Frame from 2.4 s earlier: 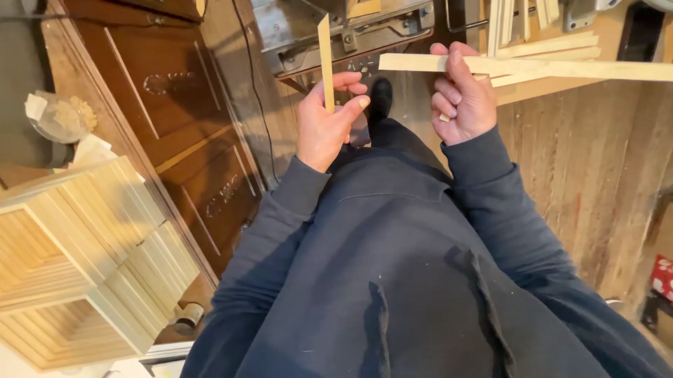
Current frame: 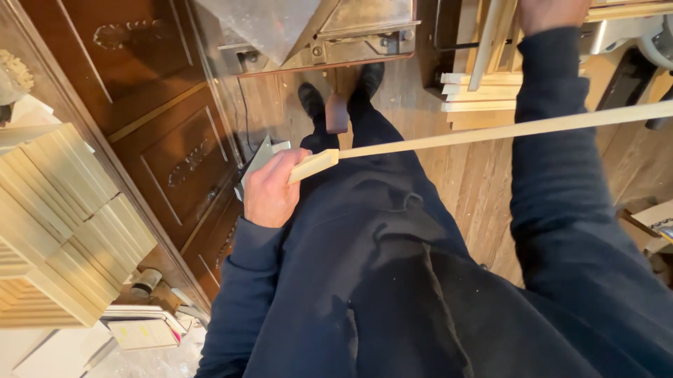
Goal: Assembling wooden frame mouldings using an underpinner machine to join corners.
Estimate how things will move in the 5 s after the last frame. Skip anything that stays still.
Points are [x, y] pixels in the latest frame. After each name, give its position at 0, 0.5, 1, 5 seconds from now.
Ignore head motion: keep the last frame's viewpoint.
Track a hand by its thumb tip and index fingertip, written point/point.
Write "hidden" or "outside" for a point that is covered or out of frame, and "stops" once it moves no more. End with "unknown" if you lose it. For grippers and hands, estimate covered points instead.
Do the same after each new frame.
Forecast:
long thin wooden moulding strip: [505, 131] [515, 119] [386, 60] hidden
short mitred wooden piece: [311, 166] [317, 166] [246, 98] hidden
left hand: [297, 166]/[304, 152] [302, 169]/[308, 154] [218, 110]/[223, 93] unknown

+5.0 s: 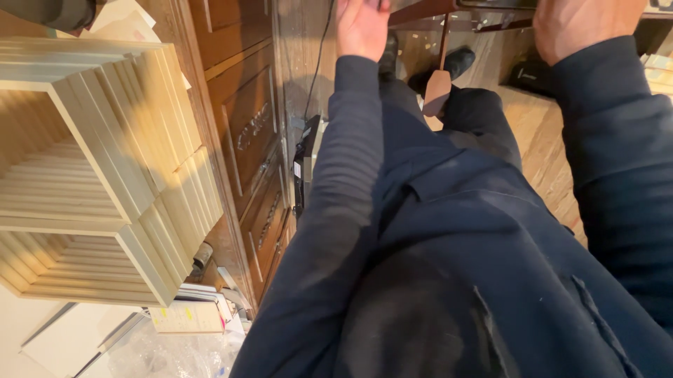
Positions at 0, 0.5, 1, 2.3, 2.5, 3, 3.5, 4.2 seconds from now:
long thin wooden moulding strip: hidden hidden outside [530, 9] [534, 6] [516, 9] [529, 10] [526, 12]
short mitred wooden piece: hidden [489, 98] [515, 83] outside outside outside outside outside
right hand: outside/[565, 11] [506, 70]/[504, 64] [530, 79]/[526, 55] [620, 39]/[637, 10] [653, 33]/[665, 6] outside outside outside

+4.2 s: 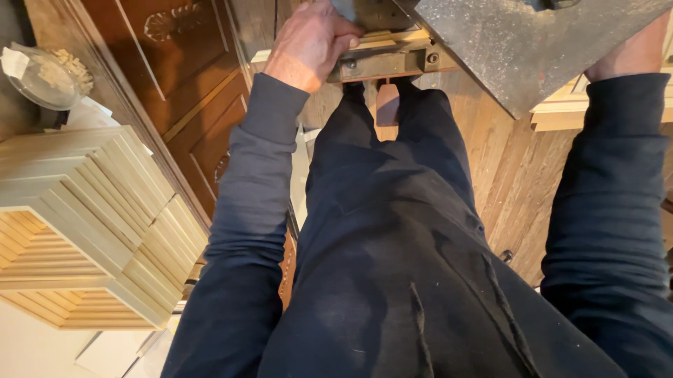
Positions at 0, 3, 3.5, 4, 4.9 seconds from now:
long thin wooden moulding strip: [400, 39] [382, 50] [400, 34] [308, 25] [311, 13]
short mitred wooden piece: [370, 37] [380, 44] [389, 30] hidden hidden
left hand: [356, 39]/[356, 30] [373, 39]/[379, 28] [376, 33]/[377, 27] [382, 10]/[387, 3] outside/[391, 2]
right hand: [590, 28]/[589, 21] [618, 63]/[622, 60] unknown

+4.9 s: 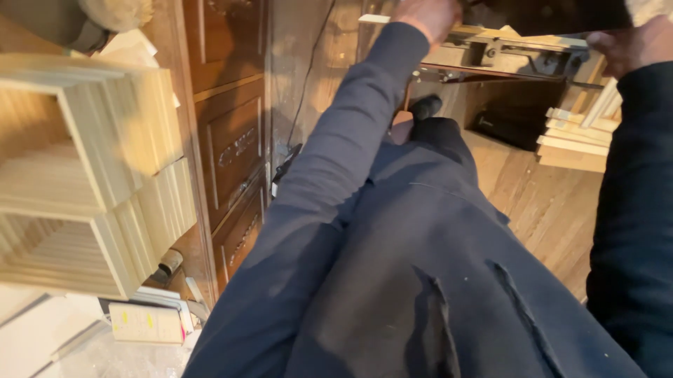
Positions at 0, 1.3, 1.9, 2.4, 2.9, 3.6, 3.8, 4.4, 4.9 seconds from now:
long thin wooden moulding strip: [374, 19] [449, 41] [448, 38] [448, 39] [456, 37] stops
left hand: [451, 20]/[444, 27] [441, 28]/[444, 26] [444, 27]/[445, 23] [437, 25]/[448, 20] [444, 23]/[450, 20] [442, 25]/[448, 22] [445, 24]/[450, 19] stops
right hand: [593, 37]/[587, 35] [579, 77]/[582, 61] [629, 48]/[635, 42] [599, 52]/[602, 43] [588, 52]/[590, 51] [596, 56]/[593, 61] [599, 55]/[596, 58] [602, 57]/[601, 54] [551, 63]/[551, 55]

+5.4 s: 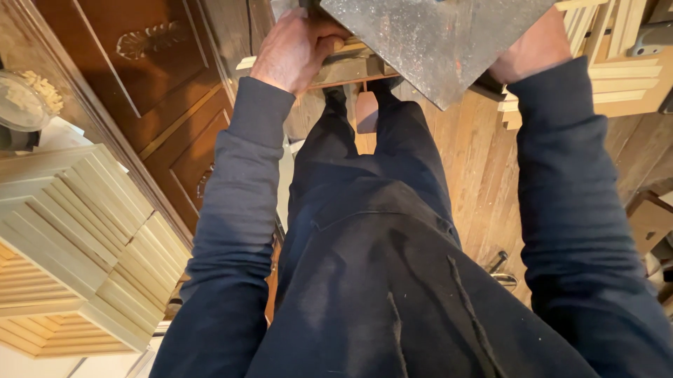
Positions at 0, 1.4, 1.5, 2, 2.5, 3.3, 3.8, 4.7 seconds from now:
long thin wooden moulding strip: [354, 49] [344, 54] [346, 52] [347, 49] [360, 37] [364, 31] [359, 28] [357, 29]
short mitred wooden piece: [345, 43] hidden hidden hidden [349, 33] [346, 27] [352, 20] hidden
left hand: [338, 40]/[341, 32] [333, 41]/[335, 24] [337, 40]/[336, 35] [333, 38]/[341, 27] [327, 36]/[333, 29] [334, 29]/[336, 20] [336, 22]/[339, 13] [337, 19]/[340, 12]
right hand: [462, 30]/[467, 23] [456, 44]/[451, 22] [454, 44]/[450, 20] [454, 40]/[455, 16] [435, 33]/[442, 5] [459, 35]/[459, 22] [465, 24]/[465, 12] [458, 23]/[461, 6]

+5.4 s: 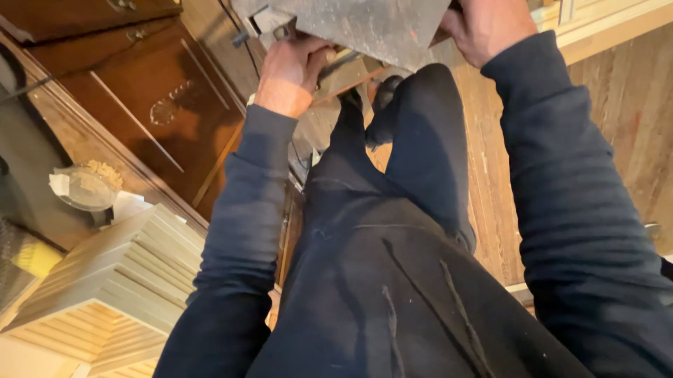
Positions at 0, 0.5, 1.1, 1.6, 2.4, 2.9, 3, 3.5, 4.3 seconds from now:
long thin wooden moulding strip: [343, 55] [348, 53] [338, 54] outside [352, 42] [367, 43] [367, 38] [366, 26] [363, 36]
left hand: [328, 53]/[331, 47] [331, 55]/[331, 43] [327, 52]/[334, 45] [326, 55]/[320, 39] [334, 46]/[339, 41] stops
right hand: [442, 19]/[439, 4] [439, 18]/[450, 3] [440, 19]/outside [441, 16]/outside [441, 11]/outside [450, 12]/outside [450, 10]/outside [446, 8]/outside [445, 8]/outside

